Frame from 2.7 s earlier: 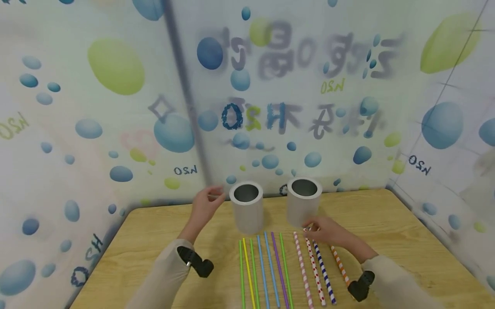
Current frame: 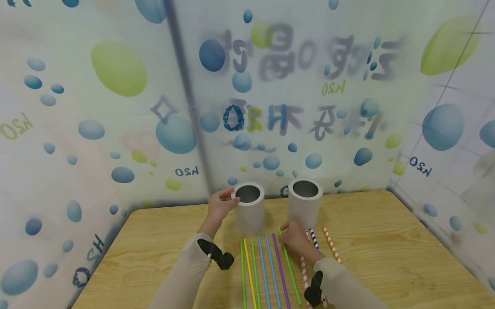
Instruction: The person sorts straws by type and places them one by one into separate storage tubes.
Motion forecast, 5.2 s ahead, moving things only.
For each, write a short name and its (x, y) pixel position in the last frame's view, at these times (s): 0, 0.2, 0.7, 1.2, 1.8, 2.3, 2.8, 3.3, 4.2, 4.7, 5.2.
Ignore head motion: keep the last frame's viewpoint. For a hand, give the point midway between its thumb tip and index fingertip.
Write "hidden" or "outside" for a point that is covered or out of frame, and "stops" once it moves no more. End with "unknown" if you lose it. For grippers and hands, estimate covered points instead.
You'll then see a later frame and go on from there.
green plastic straw: (290, 266) (286, 257) (279, 232) (272, 201) (260, 175) (249, 172) (248, 185) (246, 188) stops
right hand: (277, 235) (274, 226) (267, 202) (262, 174) (252, 147) (243, 144) (241, 168) (239, 177) (238, 184) stops

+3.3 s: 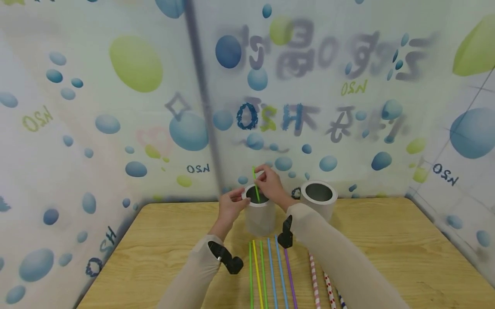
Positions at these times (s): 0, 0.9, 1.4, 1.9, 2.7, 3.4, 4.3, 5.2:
right hand: (251, 177) (249, 184) (250, 184) (252, 184) (264, 189) (281, 222) (281, 239) (281, 244)

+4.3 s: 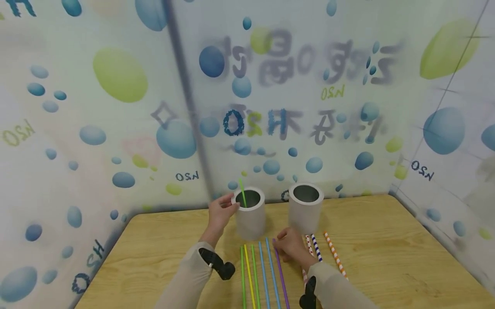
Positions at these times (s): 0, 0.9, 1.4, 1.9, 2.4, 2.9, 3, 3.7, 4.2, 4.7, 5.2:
purple plastic straw: (282, 276) (283, 276) (282, 276) (284, 273) (277, 254) (276, 233) (274, 226) (259, 177) (249, 176) (248, 188) (249, 191)
right hand: (272, 242) (272, 247) (271, 250) (270, 246) (262, 220) (262, 199) (261, 195) (251, 150) (243, 149) (243, 176) (244, 184)

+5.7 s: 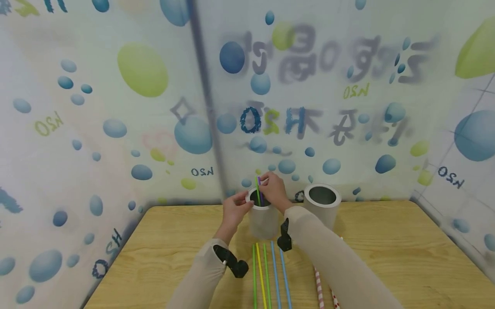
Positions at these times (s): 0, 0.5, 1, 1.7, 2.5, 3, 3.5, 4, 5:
right hand: (256, 184) (255, 184) (260, 183) (267, 195) (277, 230) (278, 242) (277, 247) (276, 250) (279, 250)

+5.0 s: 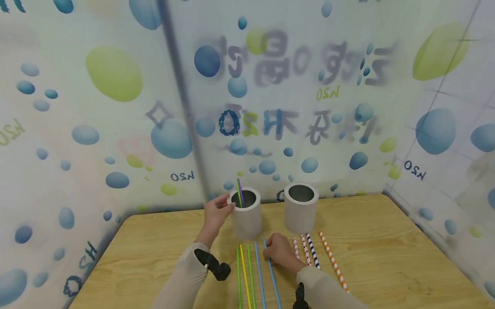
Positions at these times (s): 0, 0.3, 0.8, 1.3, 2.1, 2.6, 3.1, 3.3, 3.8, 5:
blue plastic straw: (272, 275) (274, 276) (272, 270) (269, 251) (265, 222) (264, 205) (258, 189) (257, 184) (253, 169) (247, 191)
right hand: (263, 250) (261, 251) (260, 241) (262, 222) (260, 196) (258, 181) (255, 166) (254, 160) (250, 147) (241, 181)

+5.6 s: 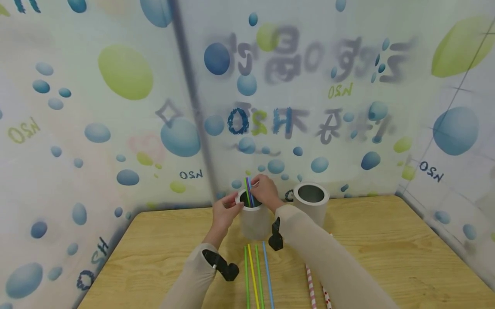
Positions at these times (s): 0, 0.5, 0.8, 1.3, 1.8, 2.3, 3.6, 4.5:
right hand: (248, 187) (248, 188) (248, 188) (248, 187) (248, 187) (251, 199) (262, 243) (260, 248)

